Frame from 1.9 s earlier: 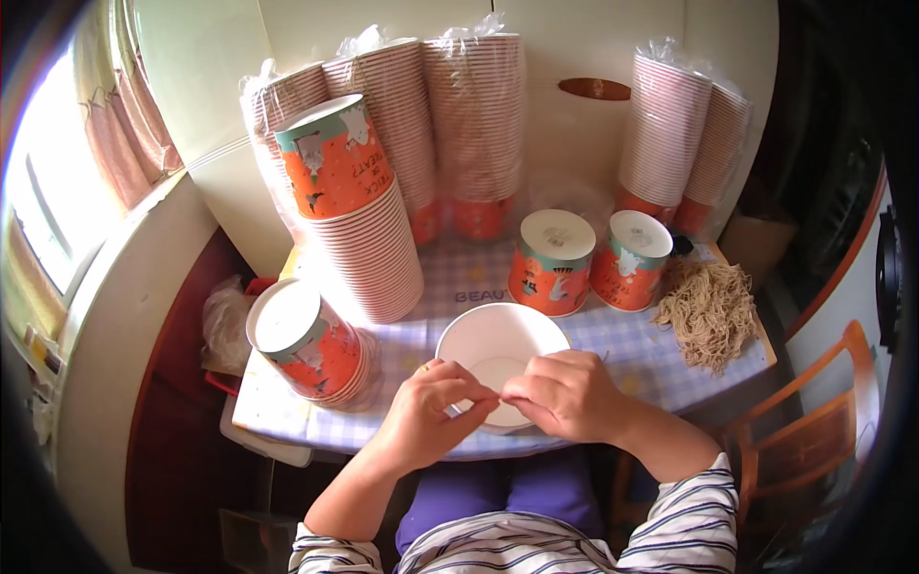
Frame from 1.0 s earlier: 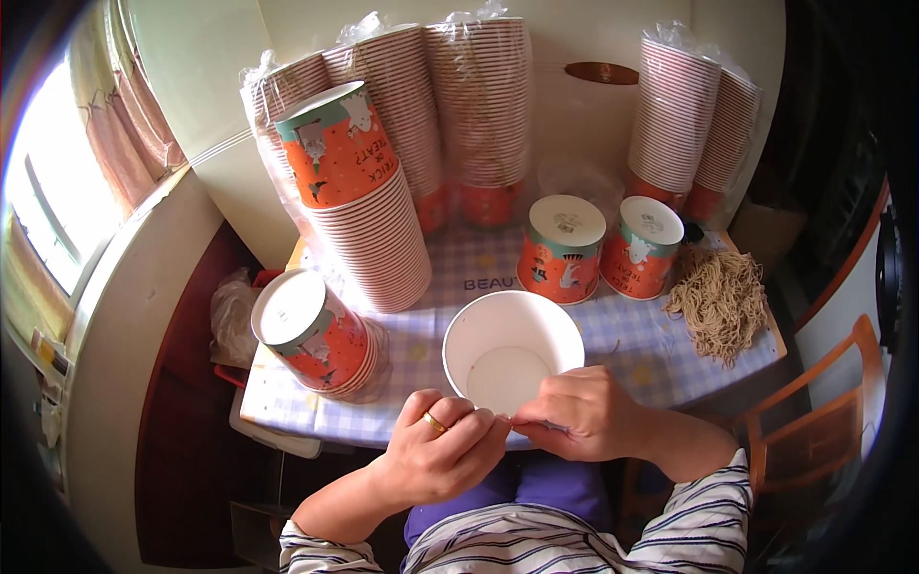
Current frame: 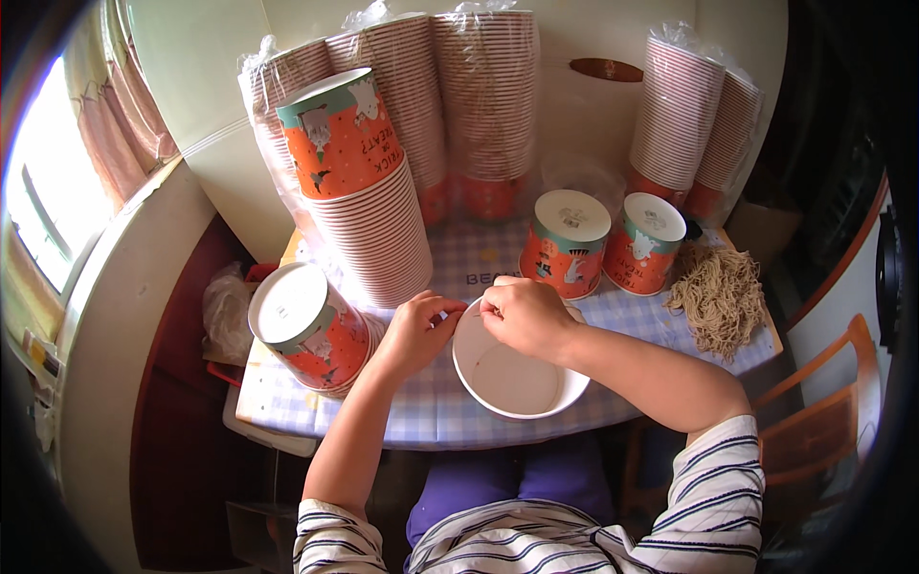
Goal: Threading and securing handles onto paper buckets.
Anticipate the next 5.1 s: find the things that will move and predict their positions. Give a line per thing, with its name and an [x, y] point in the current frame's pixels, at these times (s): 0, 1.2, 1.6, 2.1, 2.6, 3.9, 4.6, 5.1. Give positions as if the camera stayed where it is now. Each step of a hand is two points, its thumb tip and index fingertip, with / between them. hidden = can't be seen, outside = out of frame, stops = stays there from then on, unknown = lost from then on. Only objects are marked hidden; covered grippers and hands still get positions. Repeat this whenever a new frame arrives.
orange paper bucket with white inside: [520, 362] [518, 354] [528, 339] [528, 333] [517, 322] [481, 314] stops
piece of twine: [478, 313] [490, 355] [467, 368] [467, 377] stops
left hand: [456, 317]/[463, 305] [432, 354]/[440, 357] [452, 399]/[462, 405] [460, 401]/[464, 402] [474, 419]/[477, 410] [469, 398]/[469, 395] [472, 397]/[471, 395] [470, 398]/[466, 389]
right hand: [489, 313]/[493, 316] [518, 437]/[515, 418] [492, 437]/[493, 431] [481, 436]/[481, 436] [481, 409]/[484, 403] [479, 387]/[481, 378] [486, 385]/[473, 383] [485, 384]/[475, 384]

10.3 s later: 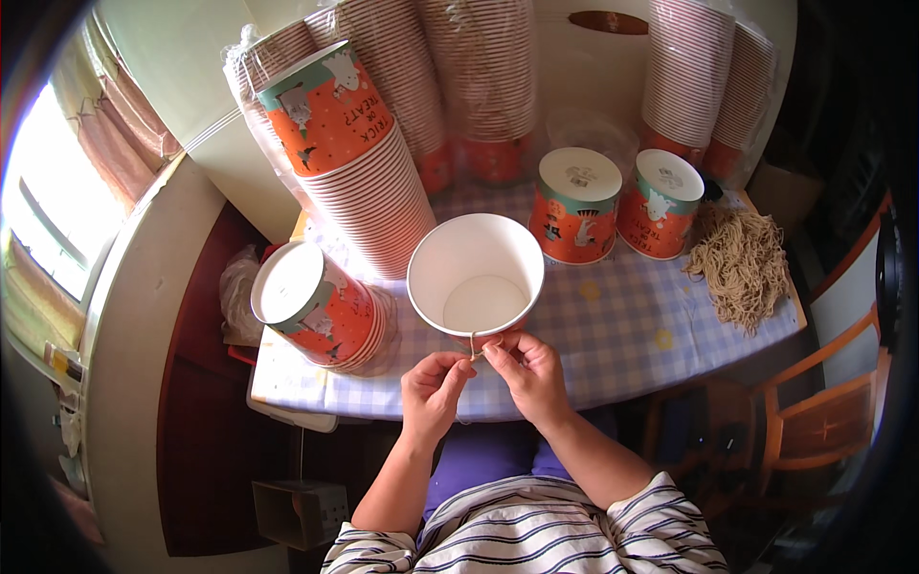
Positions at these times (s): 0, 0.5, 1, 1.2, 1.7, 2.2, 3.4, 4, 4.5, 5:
piece of twine: [472, 352] [471, 350] [472, 351] [472, 351] [480, 351] [481, 349] [484, 332] [489, 402] [497, 407] [499, 407]
left hand: [466, 361]/[470, 354] [474, 358]/[473, 353] [467, 359]/[470, 356] [467, 359]/[469, 357] [473, 367]/[476, 366] [478, 383]/[479, 380] [496, 410]/[494, 405] [473, 342]/[493, 311] stops
right hand: [487, 348]/[485, 348] [487, 350]/[484, 349] [490, 346]/[485, 344] [490, 345]/[485, 343] [492, 342]/[491, 344] [476, 371]/[476, 365] [478, 334]/[476, 336] [489, 342]/[484, 343] [483, 344]/[480, 345] [481, 341]/[477, 343]

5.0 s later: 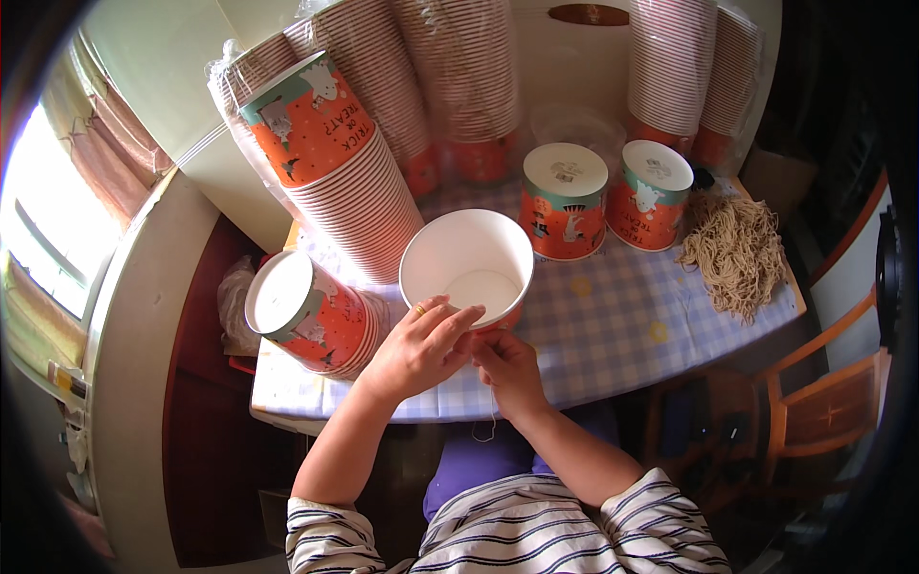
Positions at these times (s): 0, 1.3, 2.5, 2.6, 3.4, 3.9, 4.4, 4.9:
orange paper bucket with white inside: [467, 271] [475, 274] [535, 276] stops
piece of twine: [492, 408] [509, 398] hidden hidden [515, 409] [566, 370] [570, 365] [506, 366]
left hand: [460, 338]/[478, 308] [470, 337]/[473, 305] [512, 412]/[519, 429] [517, 406]/[526, 423] [501, 415]/[514, 427] [506, 416]/[508, 421] [508, 416]/[506, 412] [493, 373]/[493, 366]
right hand: [472, 342]/[468, 344] [520, 331]/[509, 333] [526, 419]/[524, 374] [506, 428]/[497, 378] [539, 400]/[537, 386] [520, 424]/[511, 407] [522, 413]/[523, 404] [523, 373]/[521, 361]

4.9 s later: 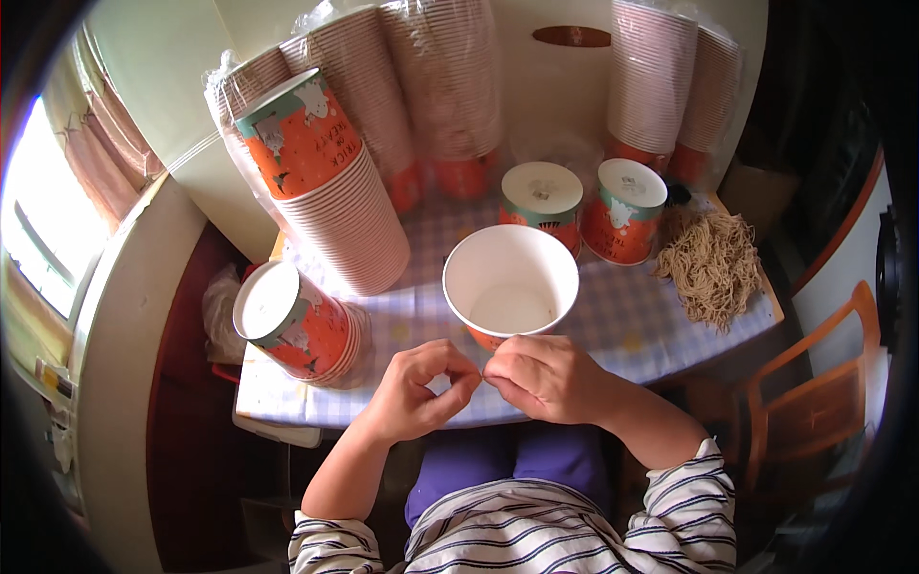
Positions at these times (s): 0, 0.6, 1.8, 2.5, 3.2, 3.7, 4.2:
orange paper bucket with white inside: [510, 287] [511, 302] [505, 323] stops
piece of twine: [481, 375] [555, 262] [536, 288] [544, 251] [554, 275] stops
left hand: [469, 381]/[469, 374] [444, 297]/[444, 292] [467, 269]/[440, 292] [456, 259]/[434, 297] [433, 298]/[442, 292] [434, 298]/[443, 287] [441, 299]/[448, 289]
right hand: [497, 381]/[495, 370] [546, 267]/[551, 267] [547, 288]/[550, 286] [545, 283]/[547, 281] [468, 293]/[472, 295] [465, 287]/[470, 293] [461, 289]/[461, 296]

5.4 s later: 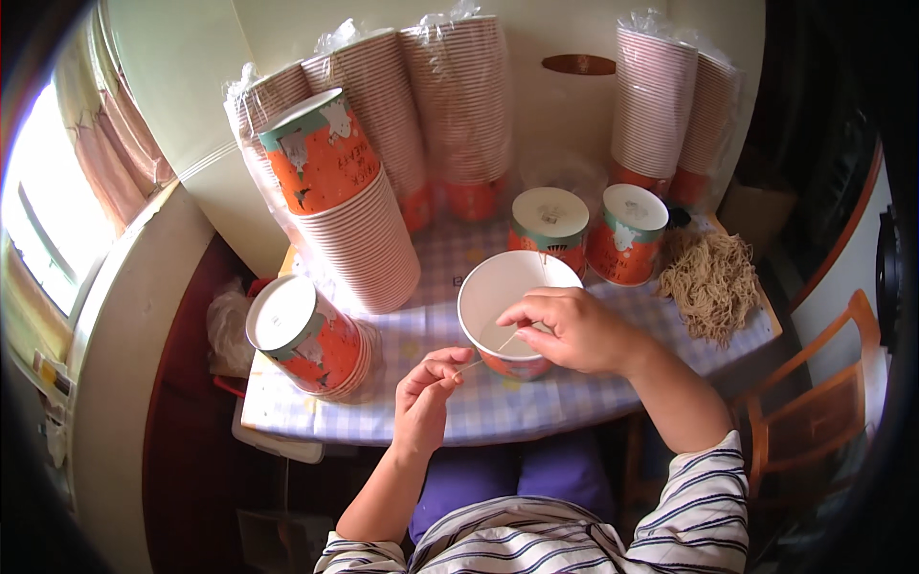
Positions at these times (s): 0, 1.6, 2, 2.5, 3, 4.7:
piece of twine: [505, 343] [491, 346] [485, 352] [504, 333] [497, 343] [496, 322]
left hand: [451, 381]/[457, 382] [478, 373]/[476, 367] [480, 375]/[478, 369] [477, 384]/[471, 374] [484, 382]/[479, 378] [483, 378]/[476, 373]
right hand: [524, 336]/[509, 327] [501, 365]/[496, 356] [499, 365]/[498, 356] [502, 394]/[510, 390] [501, 379]/[503, 369] [500, 374]/[502, 365]

